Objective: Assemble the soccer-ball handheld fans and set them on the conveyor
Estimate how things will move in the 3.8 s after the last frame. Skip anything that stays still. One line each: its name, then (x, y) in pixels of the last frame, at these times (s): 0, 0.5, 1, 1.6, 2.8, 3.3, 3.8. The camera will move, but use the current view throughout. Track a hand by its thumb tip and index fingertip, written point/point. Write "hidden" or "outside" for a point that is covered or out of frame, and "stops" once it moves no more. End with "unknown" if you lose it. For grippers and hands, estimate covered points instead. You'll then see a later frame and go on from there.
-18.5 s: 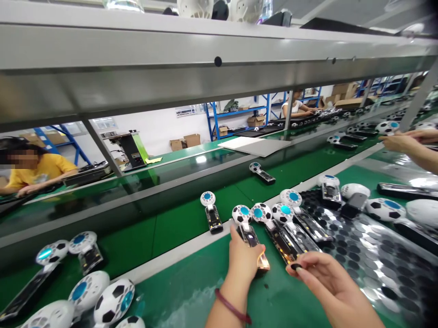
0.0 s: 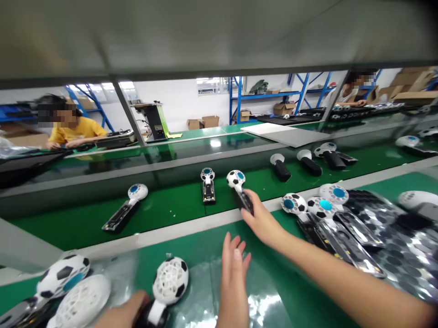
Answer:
soccer-ball handheld fan: (241, 192) (241, 249) (248, 256) (252, 255) (248, 251) (247, 240) (224, 185)
white-headed handheld fan: (126, 208) (126, 208) (126, 208) (126, 208) (126, 208) (126, 208) (203, 186)
soccer-ball handheld fan: (208, 185) (208, 185) (208, 185) (208, 185) (208, 185) (208, 185) (265, 167)
left hand: (231, 245)/(230, 235) (239, 243)/(229, 233) (260, 262)/(232, 238) (264, 266)/(235, 238) (263, 266)/(233, 239) unknown

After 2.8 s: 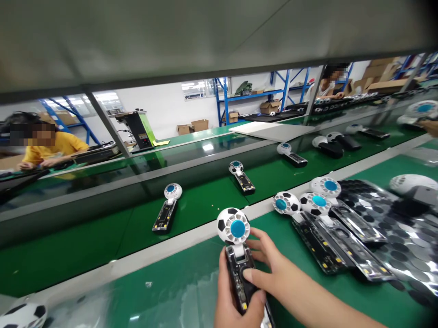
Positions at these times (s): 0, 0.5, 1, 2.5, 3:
soccer-ball handheld fan: (240, 268) (240, 257) (314, 161) stops
white-headed handheld fan: (168, 208) (168, 208) (187, 196) (231, 288) (230, 281)
soccer-ball handheld fan: (242, 178) (242, 178) (251, 169) (272, 256) (272, 256)
right hand: (250, 276)/(242, 236) (242, 260)/(235, 235) (248, 177)/(251, 172) (261, 309)/outside (245, 281)/(238, 295)

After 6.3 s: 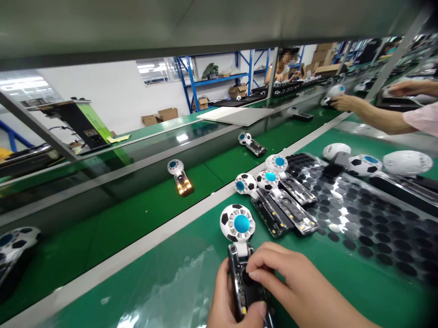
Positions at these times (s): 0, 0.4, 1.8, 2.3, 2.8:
soccer-ball handheld fan: (243, 262) (244, 262) (171, 174) (178, 170) (178, 170)
soccer-ball handheld fan: (263, 205) (263, 205) (263, 205) (262, 203) (223, 236)
left hand: (265, 299)/(240, 253) (264, 299)/(242, 256) (185, 175)/(178, 170) (273, 198)/(269, 201) (228, 244)/(215, 229)

